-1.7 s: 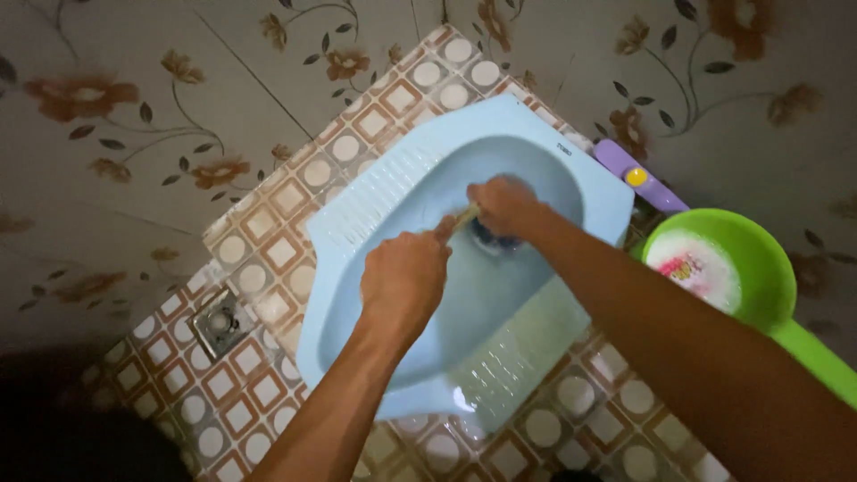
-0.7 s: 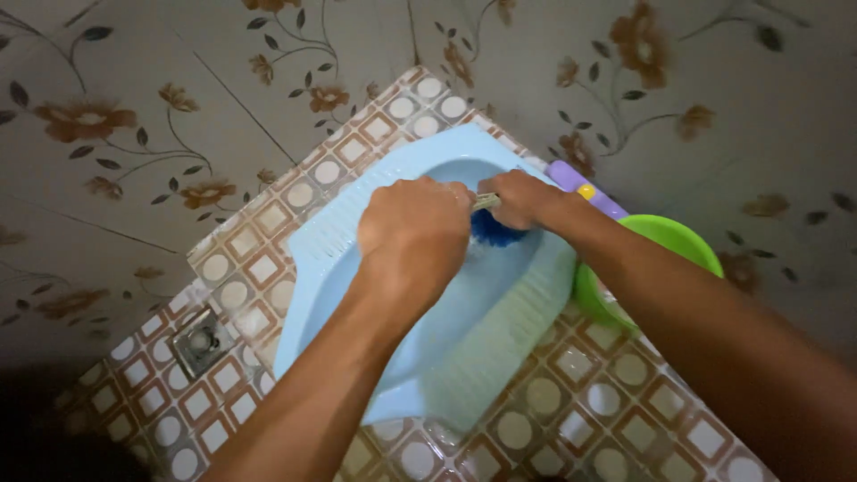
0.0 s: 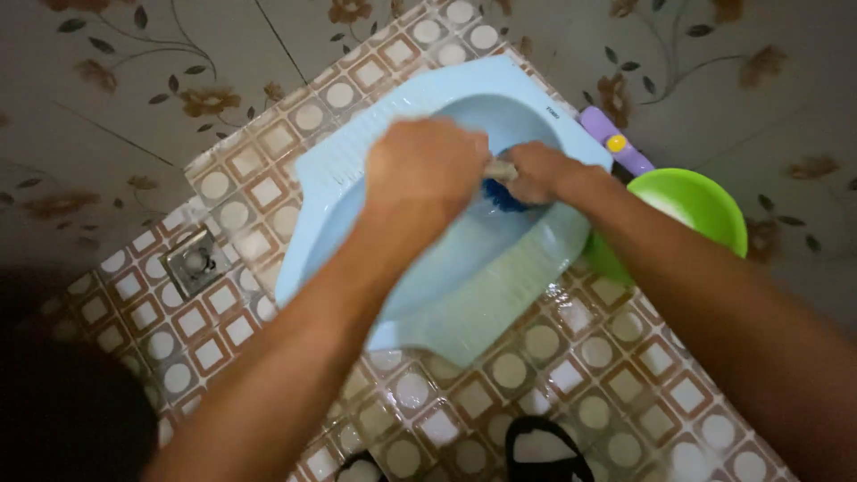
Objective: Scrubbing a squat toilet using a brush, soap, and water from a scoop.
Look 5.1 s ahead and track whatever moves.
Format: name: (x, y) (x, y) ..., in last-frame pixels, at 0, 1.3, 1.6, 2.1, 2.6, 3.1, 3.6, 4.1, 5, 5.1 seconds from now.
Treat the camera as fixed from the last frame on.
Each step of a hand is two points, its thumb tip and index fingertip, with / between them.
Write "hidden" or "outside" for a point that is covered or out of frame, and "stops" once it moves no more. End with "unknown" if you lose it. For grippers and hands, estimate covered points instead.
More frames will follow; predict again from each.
toilet brush with blue bristles and pale handle: (501, 171) (436, 125) (407, 119) (414, 156) (467, 179) (493, 209) (466, 188) (475, 227) (441, 174) (446, 186)
left hand: (446, 168)/(448, 182) (395, 191)/(410, 147) (359, 178)/(371, 148) (372, 236)/(383, 184) (428, 208)/(440, 191) (443, 263)/(460, 239) (427, 221)/(441, 203) (432, 288)/(451, 258) (412, 213)/(414, 191) (413, 218)/(417, 196)
right hand: (505, 183)/(502, 180) (447, 135)/(446, 116) (421, 125)/(413, 110) (402, 161)/(405, 152) (469, 190)/(465, 176) (484, 209)/(492, 209) (469, 198)/(468, 193) (480, 232)/(479, 222) (452, 193)/(454, 177) (454, 197)/(453, 182)

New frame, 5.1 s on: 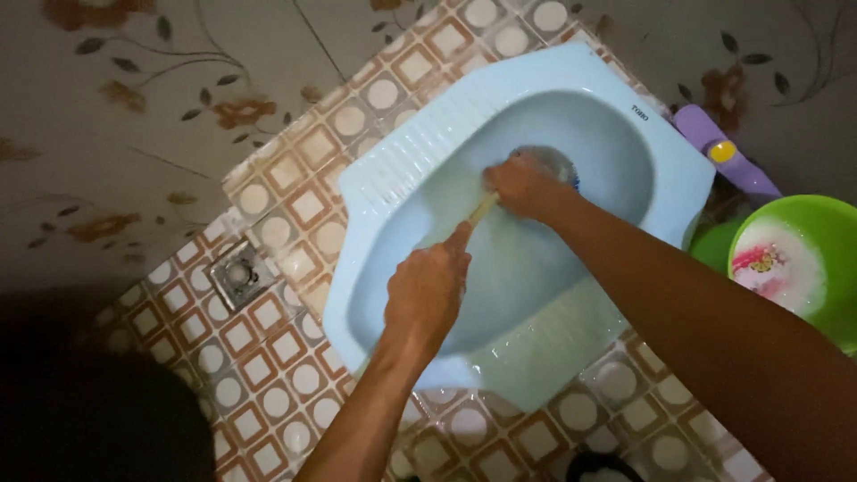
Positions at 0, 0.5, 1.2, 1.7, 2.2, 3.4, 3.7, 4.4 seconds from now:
toilet brush with blue bristles and pale handle: (494, 197) (538, 242) (518, 216) (525, 252) (489, 218) (552, 216) (502, 188) (530, 250)
left hand: (464, 254)/(467, 222) (513, 339)/(520, 294) (485, 292)/(493, 256) (482, 356)/(504, 299) (472, 304)/(475, 257) (516, 298)/(526, 267) (474, 246)/(480, 211) (502, 328)/(513, 291)
right hand: (499, 200)/(498, 182) (534, 240)/(540, 226) (521, 222)/(522, 213) (527, 239)/(527, 241) (484, 211)/(485, 211) (542, 198)/(545, 186) (503, 197)/(505, 185) (530, 249)/(535, 233)

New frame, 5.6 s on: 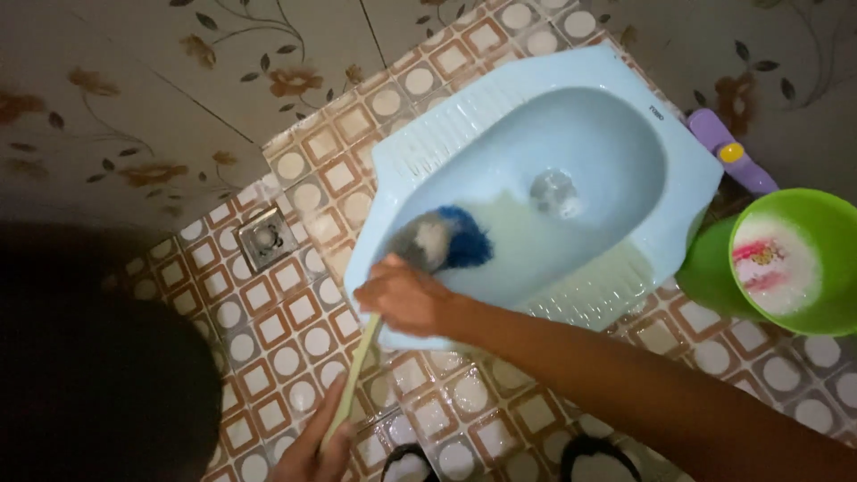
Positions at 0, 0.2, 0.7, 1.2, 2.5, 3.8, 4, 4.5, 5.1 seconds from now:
toilet brush with blue bristles and pale handle: (382, 305) (422, 225) (504, 159) (385, 306) (405, 282) (226, 165) (61, 327) outside outside
left hand: (346, 418)/(341, 369) (397, 331)/(392, 291) (477, 254)/(476, 221) (415, 337)/(416, 301) (392, 286)/(418, 273) (262, 235)/(132, 167) (98, 313)/outside outside outside
right hand: (371, 301)/(373, 309) (411, 239)/(417, 245) (504, 175)/(495, 185) (380, 302)/(386, 306) (391, 311)/(394, 298) (291, 190)/(286, 176) (201, 296)/(180, 294) outside outside

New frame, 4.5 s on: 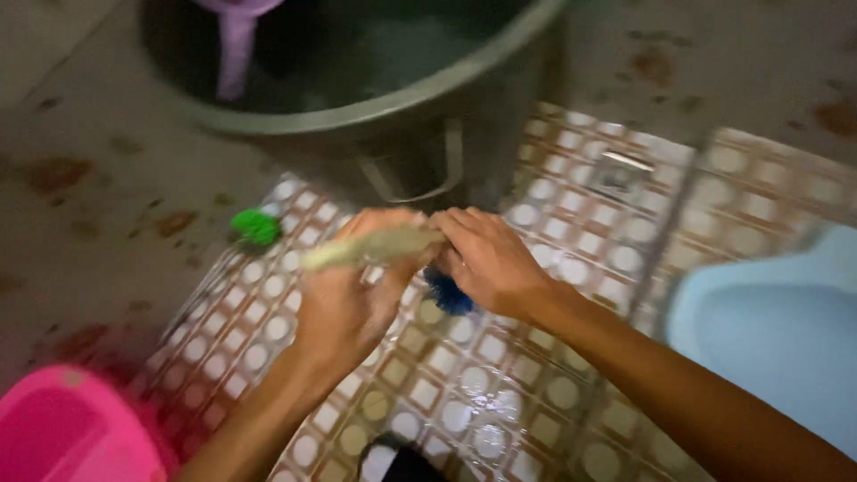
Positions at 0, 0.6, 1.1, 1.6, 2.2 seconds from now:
toilet brush with blue bristles and pale handle: (418, 248) (184, 195) (286, 191) (286, 191) hidden
left hand: (423, 257)/(417, 231) (183, 176)/(155, 159) (297, 242)/(297, 238) (616, 302)/(646, 272) outside
right hand: (450, 256)/(430, 236) (347, 272)/(331, 256) (447, 257)/(436, 249) (624, 251)/(652, 210) outside

